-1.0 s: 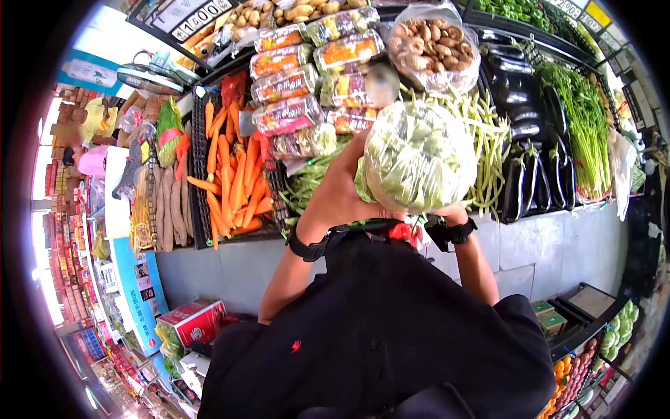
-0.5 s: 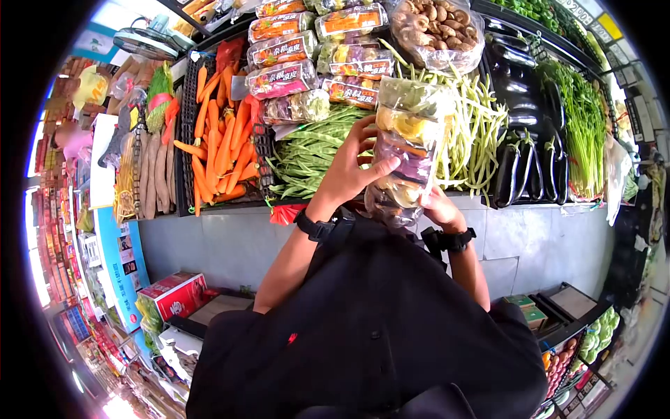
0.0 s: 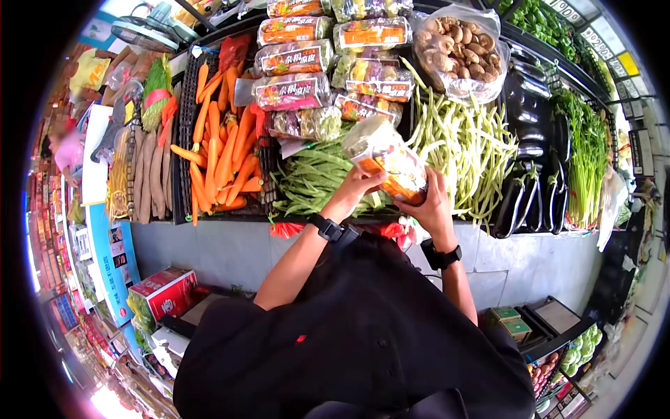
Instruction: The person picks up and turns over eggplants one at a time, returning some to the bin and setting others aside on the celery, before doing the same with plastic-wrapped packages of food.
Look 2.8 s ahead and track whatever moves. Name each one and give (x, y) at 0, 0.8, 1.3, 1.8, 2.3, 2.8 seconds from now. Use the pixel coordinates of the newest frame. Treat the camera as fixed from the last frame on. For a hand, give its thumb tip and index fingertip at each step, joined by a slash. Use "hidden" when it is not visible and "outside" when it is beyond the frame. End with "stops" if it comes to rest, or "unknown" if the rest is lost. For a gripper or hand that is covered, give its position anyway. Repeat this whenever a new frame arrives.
plastic-wrapped noodle package with orange label: (385, 159) (366, 126) (371, 130) stops
plastic-wrapped noodle package with pink label: (372, 7) (372, 7) (372, 7) (370, 5) outside (350, 57)
left hand: (386, 173)/(385, 162) (347, 139)/(354, 145) (321, 74)/(324, 78) (346, 18)/(329, 4) (343, 12)/(325, 4) (303, 71)/(274, 58)
right hand: (398, 202)/(427, 167) (394, 147)/(396, 115) (398, 68)/(403, 49) (392, 2)/(416, 2) outside (431, 66)/(440, 51)

